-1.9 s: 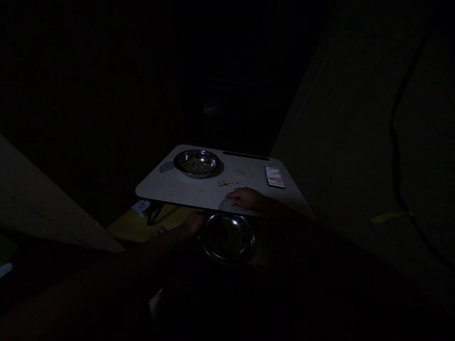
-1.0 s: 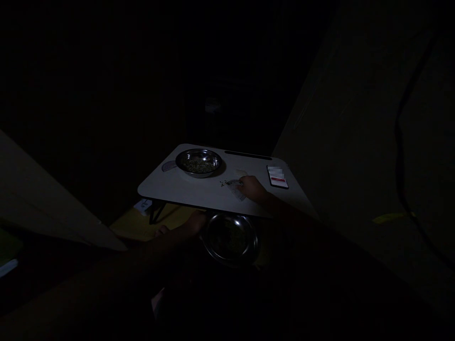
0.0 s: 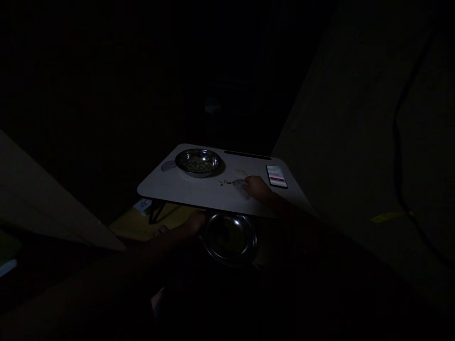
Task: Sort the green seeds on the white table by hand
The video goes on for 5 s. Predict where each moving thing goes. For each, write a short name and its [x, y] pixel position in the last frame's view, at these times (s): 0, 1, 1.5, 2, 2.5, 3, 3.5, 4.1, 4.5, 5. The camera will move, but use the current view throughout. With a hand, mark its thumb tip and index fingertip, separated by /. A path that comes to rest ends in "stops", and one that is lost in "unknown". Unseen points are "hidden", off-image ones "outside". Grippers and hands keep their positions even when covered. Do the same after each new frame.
clear plastic protractor: [242, 189] [242, 188] [242, 187] [241, 187] [240, 186] [239, 185] [237, 186] [234, 189] [230, 192] [229, 203]
right hand: [242, 186]/[245, 185] [243, 186]/[246, 185] [244, 186]/[246, 185] [242, 184]/[245, 183] [243, 184]/[243, 181] [241, 183]/[242, 182] [239, 183]/[239, 181] [238, 188]/[235, 184] [233, 191]/[229, 185] [232, 202]/[225, 196]

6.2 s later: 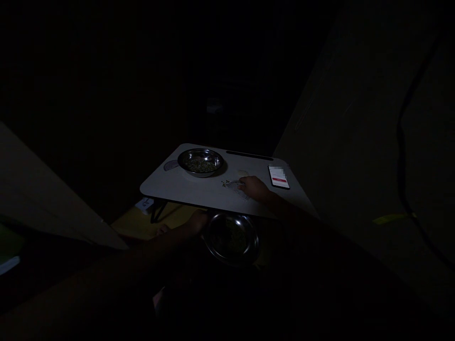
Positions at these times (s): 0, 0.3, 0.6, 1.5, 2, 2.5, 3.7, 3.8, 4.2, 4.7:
clear plastic protractor: [237, 189] [236, 188] [235, 187] [234, 187] [233, 189] [234, 204] [235, 190] stops
right hand: [239, 187]/[240, 186] [238, 187]/[240, 186] [236, 185]/[238, 184] [237, 186]/[235, 182] [238, 189]/[234, 185] [238, 204]/[233, 199] [236, 187]/[235, 184] stops

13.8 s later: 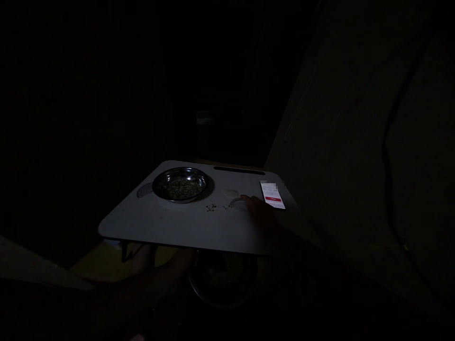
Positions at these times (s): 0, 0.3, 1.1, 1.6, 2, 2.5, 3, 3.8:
clear plastic protractor: [237, 204] [236, 204] [241, 209] [241, 209] [241, 210] [240, 213] [242, 213] [242, 216]
right hand: [249, 206]/[242, 196] [247, 205]/[239, 197] [253, 212]/[243, 206] [254, 213]/[244, 207] [254, 214]/[244, 209] [256, 218]/[249, 212] [258, 217]/[250, 212] [257, 221]/[248, 214]

